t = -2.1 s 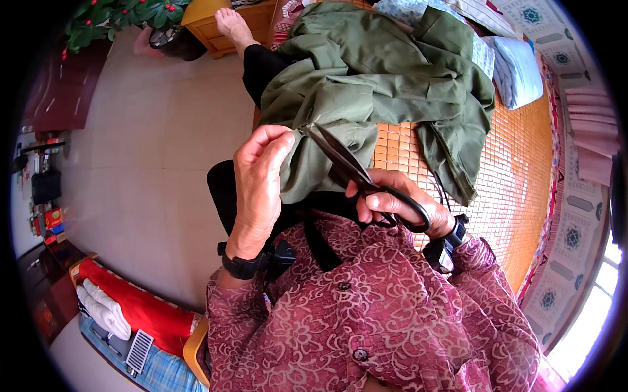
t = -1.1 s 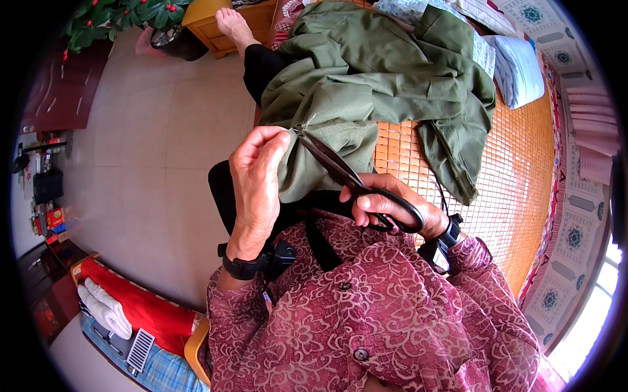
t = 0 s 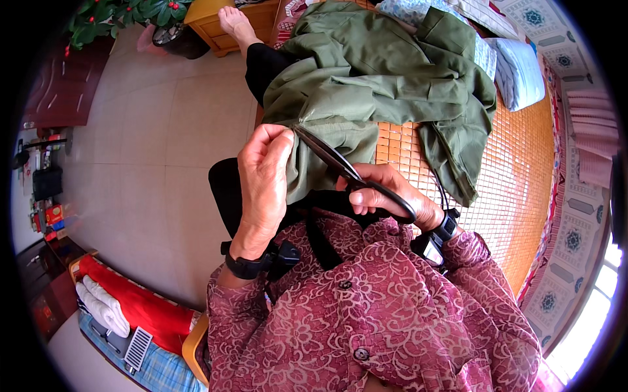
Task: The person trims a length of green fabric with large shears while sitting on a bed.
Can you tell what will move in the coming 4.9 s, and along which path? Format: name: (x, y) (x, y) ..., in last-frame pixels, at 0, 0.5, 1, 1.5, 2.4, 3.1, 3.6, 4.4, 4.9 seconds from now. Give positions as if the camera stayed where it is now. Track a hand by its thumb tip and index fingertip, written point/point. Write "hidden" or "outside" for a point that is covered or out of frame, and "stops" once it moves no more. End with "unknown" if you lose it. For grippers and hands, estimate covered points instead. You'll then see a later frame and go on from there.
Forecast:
large black shears: (354, 179) (354, 180) (371, 140) (376, 121) (365, 188) (362, 186) (359, 185) (365, 157) (375, 131)
left hand: (288, 132)/(293, 140) (294, 134)/(295, 145) (319, 160)/(319, 165) (272, 147)/(277, 152) (292, 134)/(296, 130) (292, 136)/(296, 132) (297, 140)/(297, 131) (320, 163)/(320, 161) (302, 153)/(306, 150)
right hand: (352, 198)/(341, 191) (343, 203)/(343, 188) (359, 166)/(351, 154) (368, 141)/(369, 110) (370, 203)/(353, 205) unknown

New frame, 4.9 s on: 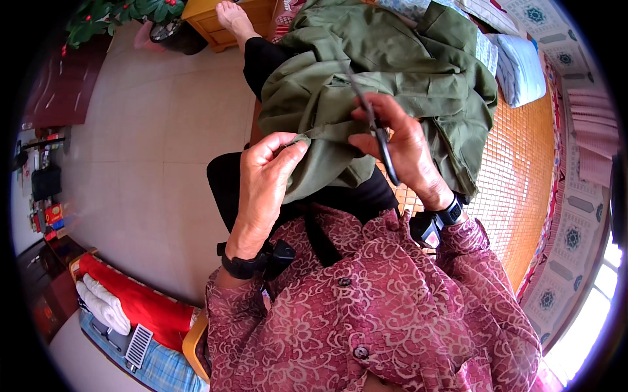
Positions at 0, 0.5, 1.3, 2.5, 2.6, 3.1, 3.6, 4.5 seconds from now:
large black shears: (375, 125) (404, 128) (361, 184) (357, 180) (357, 180) (353, 176) (377, 126) (374, 175)
left hand: (301, 148)/(305, 145) (298, 144)/(299, 146) (288, 136)/(291, 127) (291, 139)/(289, 127) (289, 139)/(288, 127) (293, 142)/(292, 130) (299, 145)/(300, 140) (296, 137)/(298, 127)
right hand: (355, 142)/(362, 103) (396, 151)/(381, 130) (363, 198)/(352, 202) unknown

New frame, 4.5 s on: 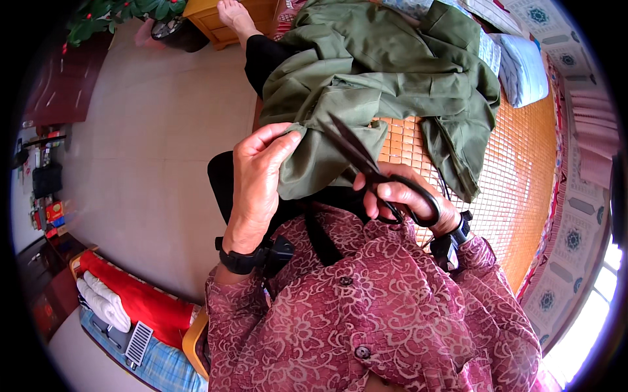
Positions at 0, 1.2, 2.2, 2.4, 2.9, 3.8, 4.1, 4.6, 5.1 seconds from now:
large black shears: (375, 174) (395, 126) (379, 155) (367, 181) (362, 182) (359, 136) (390, 103) (373, 186) (366, 187)
left hand: (296, 136)/(298, 126) (299, 142)/(303, 137) (294, 142)/(294, 130) (296, 140)/(296, 127) (296, 140)/(294, 128) (304, 148)/(305, 144) (306, 152)/(310, 151) (300, 141)/(301, 132) (297, 140)/(297, 130)
right hand: (382, 188)/(361, 189) (389, 143)/(364, 146) (383, 168)/(369, 153) (379, 188)/(357, 196) (372, 191)/(352, 200) (354, 152)/(359, 112) (380, 125)/(387, 97) (382, 195)/(361, 199) (373, 196)/(354, 200)

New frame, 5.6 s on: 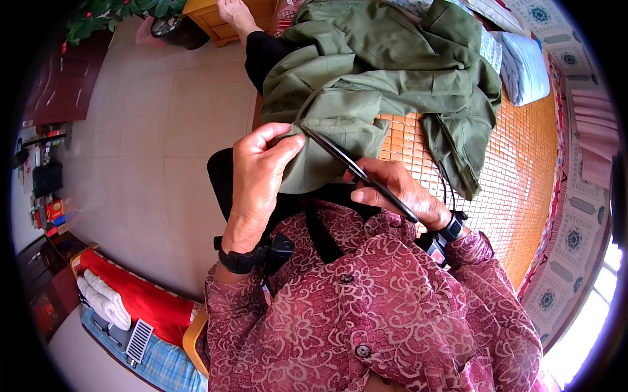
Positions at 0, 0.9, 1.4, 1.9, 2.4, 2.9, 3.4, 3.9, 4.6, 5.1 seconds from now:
large black shears: (360, 174) (354, 183) (381, 143) (432, 179) (422, 181) (422, 181) (422, 181) (422, 181) (428, 177) (437, 204)
left hand: (300, 137)/(300, 132) (298, 144)/(299, 148) (310, 164)/(311, 162) (245, 200)/(227, 190) (231, 211)/(228, 219) (254, 267)/(253, 274) (153, 179)/(152, 182) (167, 160)/(166, 153) (195, 154)/(193, 145) (308, 113)/(309, 116)
right hand: (356, 196)/(349, 184) (353, 199)/(347, 198) (372, 163)/(368, 155) (429, 192)/(434, 180) (420, 173)/(424, 160) (368, 159)/(366, 146) (370, 165)/(370, 148) (392, 175)/(389, 174) (429, 185)/(434, 170) (432, 194)/(439, 183)

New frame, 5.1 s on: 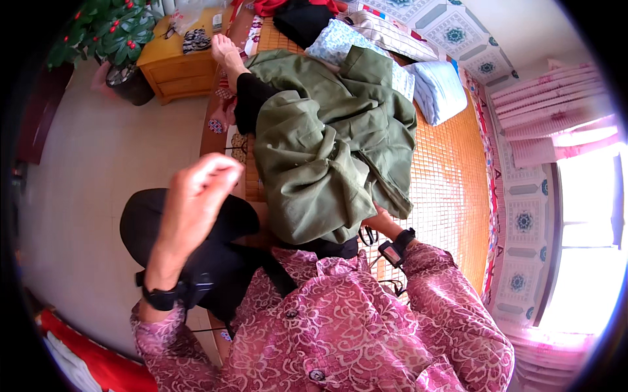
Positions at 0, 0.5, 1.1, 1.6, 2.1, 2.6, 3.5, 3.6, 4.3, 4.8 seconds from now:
large black shears: (367, 229) (392, 215) (327, 144) (323, 120) (319, 97) (298, 116) (315, 157) (309, 194) (351, 174) (328, 223)
green fabric: (332, 137) (330, 144) (312, 150) (305, 160) (298, 157) (290, 156) (289, 145) (293, 137) (311, 135) (312, 136)
left hand: (235, 176)/(235, 177) (297, 186)/(289, 187) (247, 209)/(248, 215) (182, 211)/(188, 214) (178, 235)/(181, 233) (198, 227)/(199, 229) (257, 190)/(246, 191) (255, 182)/(246, 185) (282, 164)/(284, 175) (275, 164)/(276, 176)
right hand: (360, 222)/(365, 209) (383, 231)/(381, 227) (323, 163)/(324, 133) (325, 128)/(323, 108) (314, 110)/(319, 88) (302, 125)/(295, 106) (306, 184)/(298, 150) (305, 220)/(298, 179) (352, 187)/(337, 175) (353, 220)/(319, 239)

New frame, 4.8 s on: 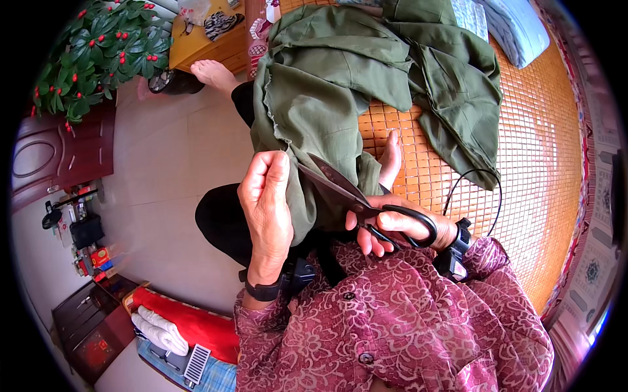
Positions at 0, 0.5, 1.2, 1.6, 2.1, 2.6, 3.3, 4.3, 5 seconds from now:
large black shears: (365, 209) (355, 214) (363, 157) (353, 145) (375, 156) (355, 221) (347, 218) (338, 207) (344, 129)
green fabric: (343, 98) (334, 105) (321, 116) (324, 120) (325, 119) (325, 120) (318, 121) (306, 126) (321, 130)
right hand: (381, 220)/(351, 230) (371, 221)/(345, 229) (335, 192)/(336, 153) (345, 169)/(340, 135) (358, 186)/(354, 151) (359, 238)/(350, 234) (344, 235)/(338, 227) (334, 229)/(332, 215) (339, 157)/(335, 121)

